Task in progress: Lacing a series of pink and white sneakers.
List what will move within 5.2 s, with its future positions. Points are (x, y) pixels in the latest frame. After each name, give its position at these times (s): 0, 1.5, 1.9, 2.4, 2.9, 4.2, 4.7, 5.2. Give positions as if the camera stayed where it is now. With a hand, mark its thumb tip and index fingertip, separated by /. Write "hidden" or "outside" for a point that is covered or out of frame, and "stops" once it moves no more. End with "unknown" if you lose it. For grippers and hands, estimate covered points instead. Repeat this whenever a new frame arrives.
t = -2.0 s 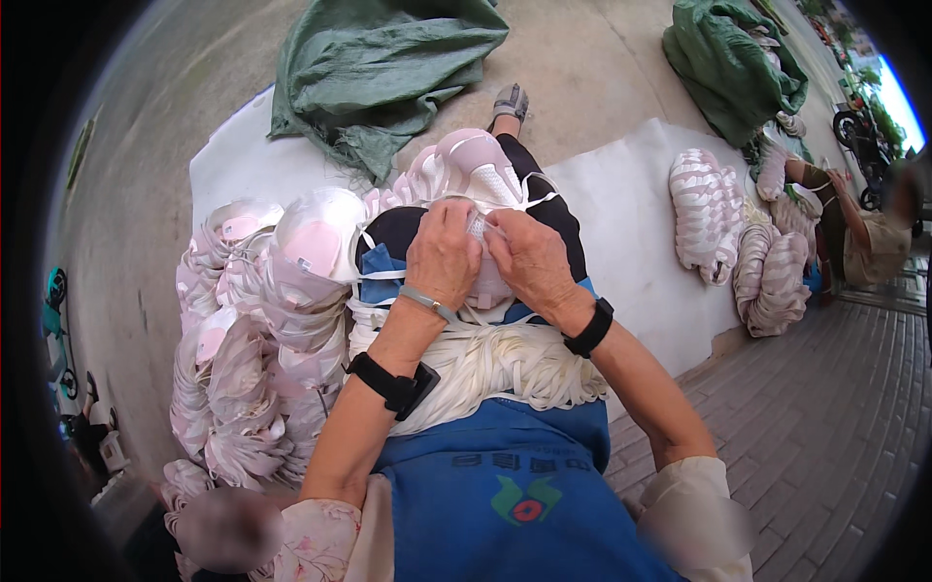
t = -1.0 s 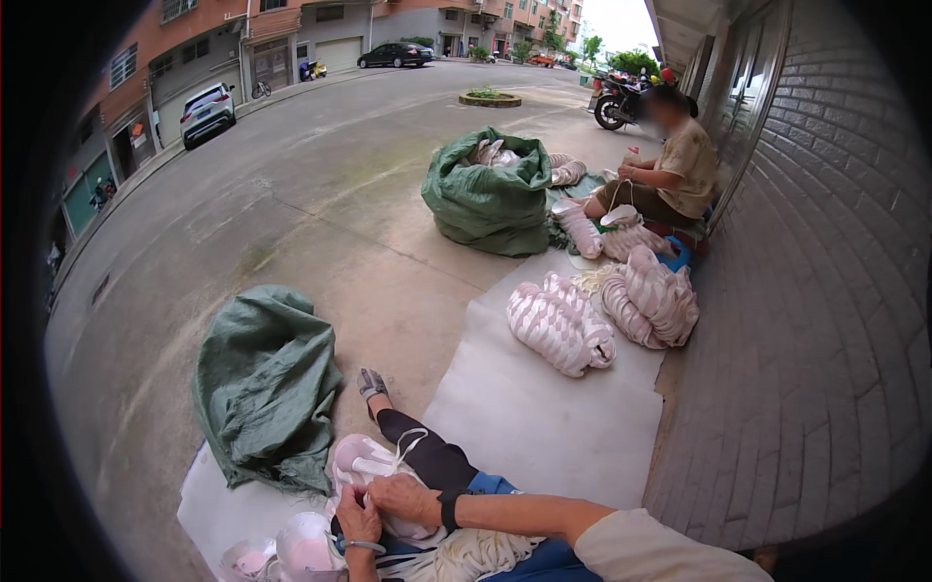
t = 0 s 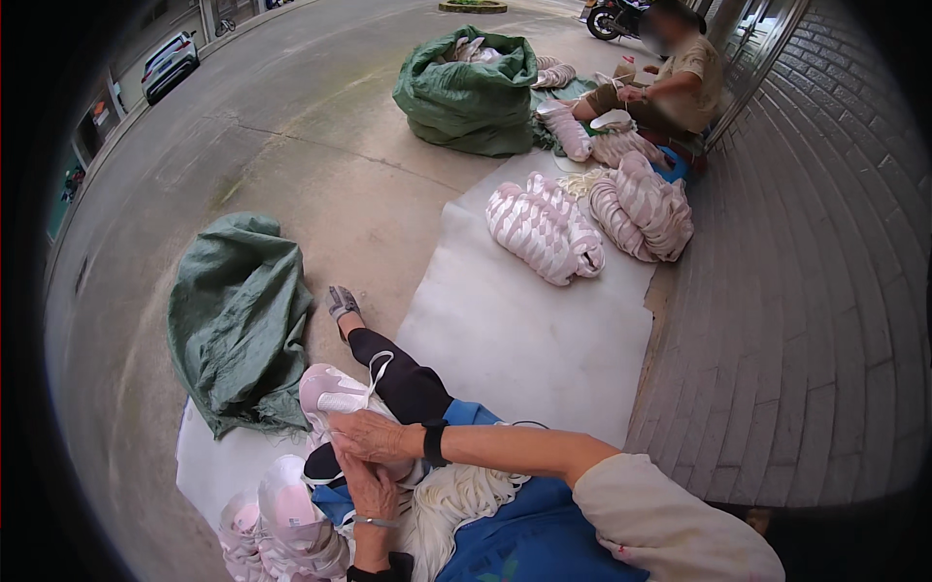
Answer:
pink and white sneaker upper: (347, 410) (354, 419) (353, 418) (360, 419) (357, 423) (348, 451) (347, 455) (337, 442)
white shoelace: (374, 375) (388, 445) (367, 436) (380, 443) (335, 432) (296, 466) (299, 468) (335, 506)
left hand: (375, 457)/(348, 431) (359, 434)/(365, 449) (375, 446)/(394, 452) (402, 465)/(405, 476) (300, 450)/(321, 461) (222, 496)/(263, 492) (221, 504)/(277, 501) (290, 565)/(362, 569)
right hand: (340, 443)/(344, 434) (407, 501)/(431, 511) (409, 479)/(420, 475) (372, 399)/(388, 397) (371, 398)/(392, 396) (381, 441)/(378, 435) (336, 456)/(326, 445) (340, 457)/(340, 452)

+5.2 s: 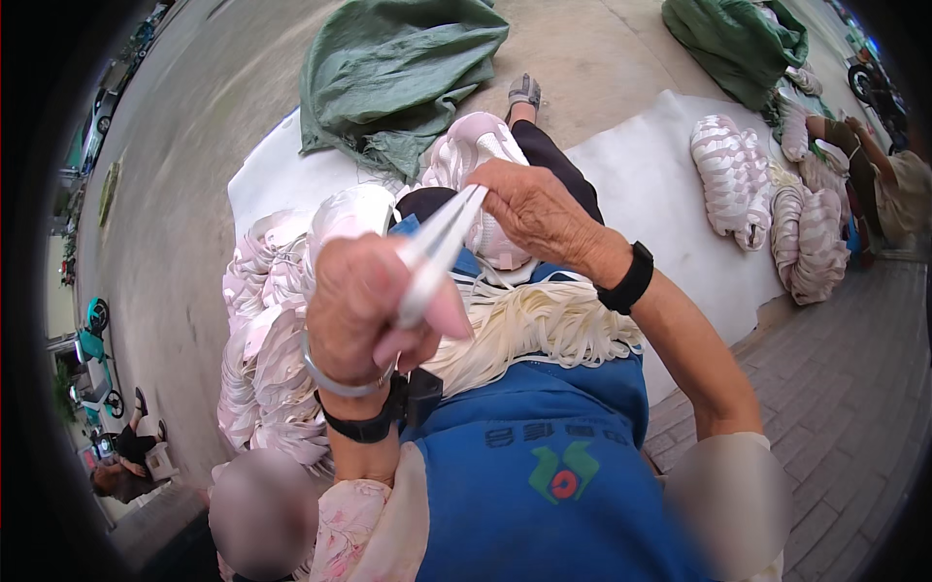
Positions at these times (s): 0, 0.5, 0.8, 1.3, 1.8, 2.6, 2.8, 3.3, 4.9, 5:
white shoelace: (449, 233) (482, 315) (488, 225) (481, 177) (725, 120) (820, 156) (825, 158) (853, 155) hidden hidden
left hand: (348, 254)/(446, 327) (469, 430)/(480, 442) (416, 287)/(437, 339) (387, 204)/(409, 244) (566, 177)/(569, 145) (575, 169)/(575, 174) (574, 170)/(574, 176) (594, 161)/(593, 160) (515, 203)/(533, 218) (516, 201)/(549, 227)
right hand: (474, 196)/(474, 193) (466, 286)/(472, 272) (508, 202)/(508, 206) (537, 148)/(519, 137) unknown

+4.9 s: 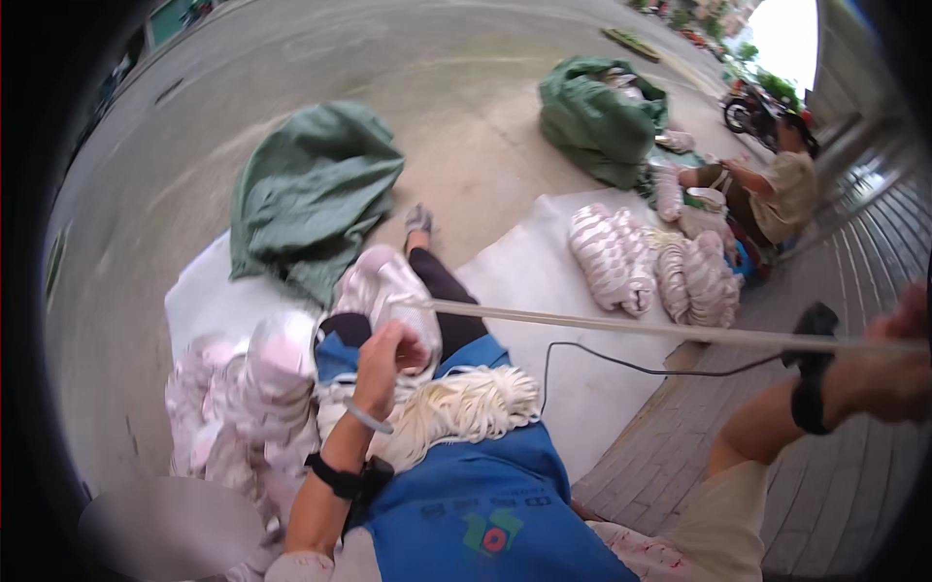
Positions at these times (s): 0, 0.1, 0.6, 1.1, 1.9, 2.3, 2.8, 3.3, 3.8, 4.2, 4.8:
white shoelace: hidden hidden (474, 373) (403, 350) (415, 343) (402, 332) (385, 319) (384, 327) (389, 324) (389, 322) (400, 323)
left hand: (402, 327)/(418, 336) (403, 326)/(433, 342) (397, 344)/(409, 347) (406, 356)/(419, 371) (444, 356)/(464, 391) (407, 345)/(417, 359) (307, 361)/(322, 366) (149, 476)/(149, 463) (164, 438)/(172, 422) (371, 341)/(364, 331) (370, 333)/(360, 341)

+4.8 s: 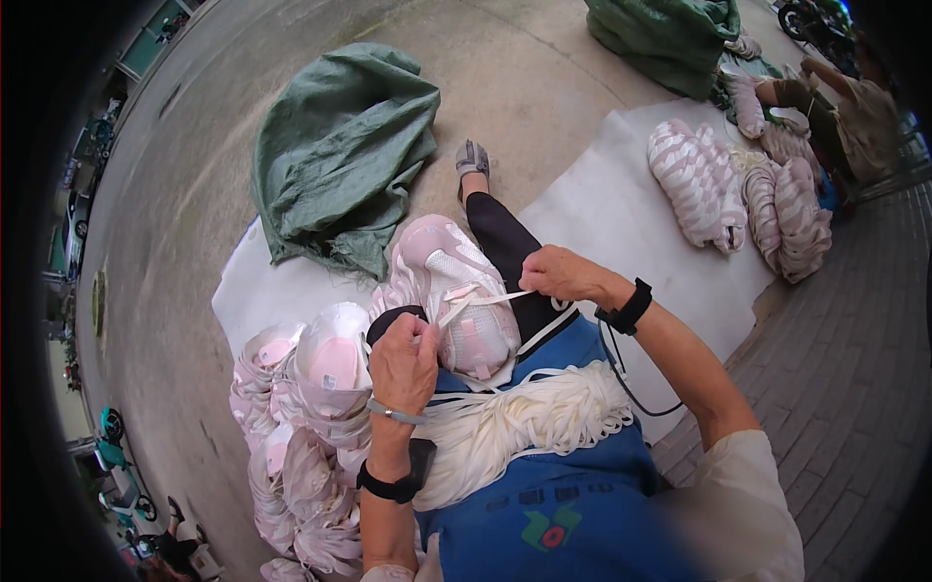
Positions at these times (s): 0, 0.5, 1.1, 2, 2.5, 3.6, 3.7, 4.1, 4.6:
white shoelace: (472, 301) (469, 298) (465, 297) (465, 292) (462, 292) (463, 281) stops
left hand: (434, 324)/(424, 331) (378, 318)/(378, 303) (430, 321)/(428, 318) (434, 306)/(430, 303) (438, 308)/(431, 313) (438, 309)/(438, 297) (436, 307)/(435, 293) (440, 312)/(448, 294) (450, 301)/(453, 294)
right hand: (522, 281)/(535, 290) (540, 344)/(538, 332) (548, 322)/(548, 318) (503, 280)/(504, 278) (497, 289)/(504, 287) (506, 302)/(511, 296) (505, 306)/(508, 298) (500, 303)/(491, 290) (488, 308)/(485, 300)

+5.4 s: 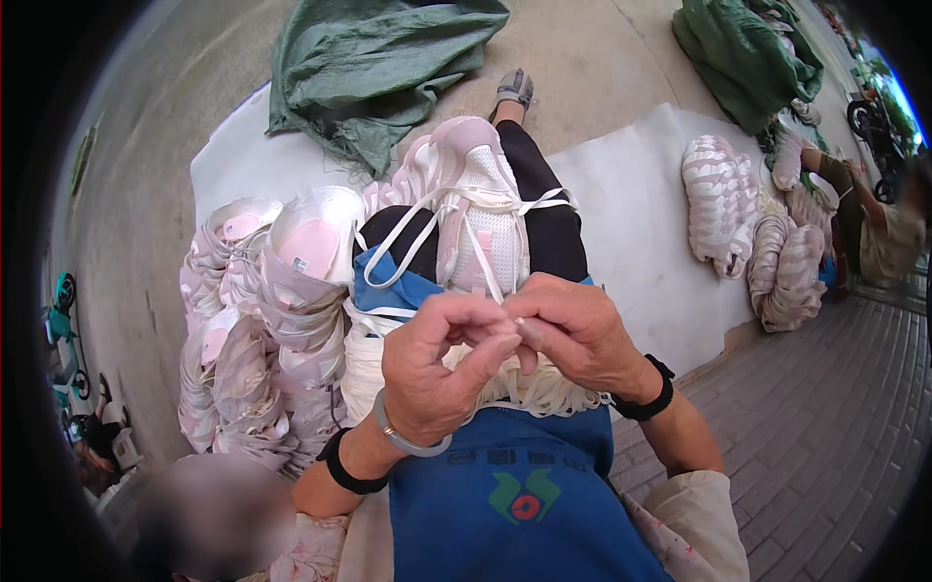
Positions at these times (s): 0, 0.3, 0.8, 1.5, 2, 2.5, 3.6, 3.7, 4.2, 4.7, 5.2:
white shoelace: (478, 250) (500, 298) (500, 243) (482, 230) (475, 234) (492, 207) (493, 221) (488, 221) stops
left hand: (496, 340)/(493, 314) (487, 233)/(523, 247) (433, 304)/(443, 328) (198, 364)/(215, 386) (233, 298)/(248, 287) (473, 213)/(469, 203) (471, 194)/(458, 198) (479, 195)/(465, 198) (480, 190)/(472, 211) (448, 211)/(429, 215) (420, 241)/(407, 242)
right hand: (519, 328)/(500, 324) (546, 514)/(533, 523) (723, 393)/(693, 399) (713, 248)/(710, 248) (514, 220)/(516, 210) (518, 200)/(528, 207) (530, 242)/(532, 217) (510, 246)/(508, 213) (498, 250)/(495, 214) (542, 249)/(549, 235) (545, 268)/(560, 268)

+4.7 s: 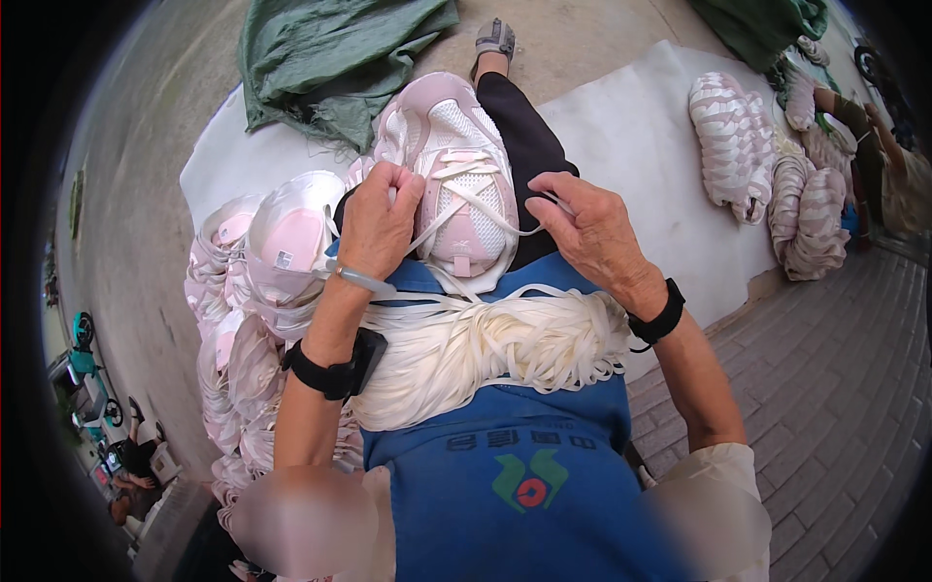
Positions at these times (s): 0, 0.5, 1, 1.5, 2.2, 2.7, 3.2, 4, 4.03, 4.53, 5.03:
white shoelace: (463, 194) (461, 190) (461, 182) (465, 180) (459, 182) (464, 177) (469, 177) (464, 170) (465, 170) (465, 162) (441, 175)
left hand: (423, 179)/(405, 187) (395, 217)/(382, 220) (337, 193)/(339, 175) (414, 225)/(412, 229) (404, 201)/(406, 200) (414, 186)/(413, 188) (430, 182)/(418, 182) (423, 208)/(425, 181) (422, 204)/(426, 178) (431, 201)/(444, 190) (474, 252)/(480, 238)
right hand: (532, 209)/(539, 192) (538, 229)/(556, 228) (571, 196)/(573, 191) (530, 207)/(526, 194) (525, 192)/(523, 189) (518, 183)/(522, 184) (517, 184)/(525, 191) (516, 210)/(518, 194) (517, 208)/(517, 193) (512, 213)/(503, 193) (515, 200)/(514, 192)

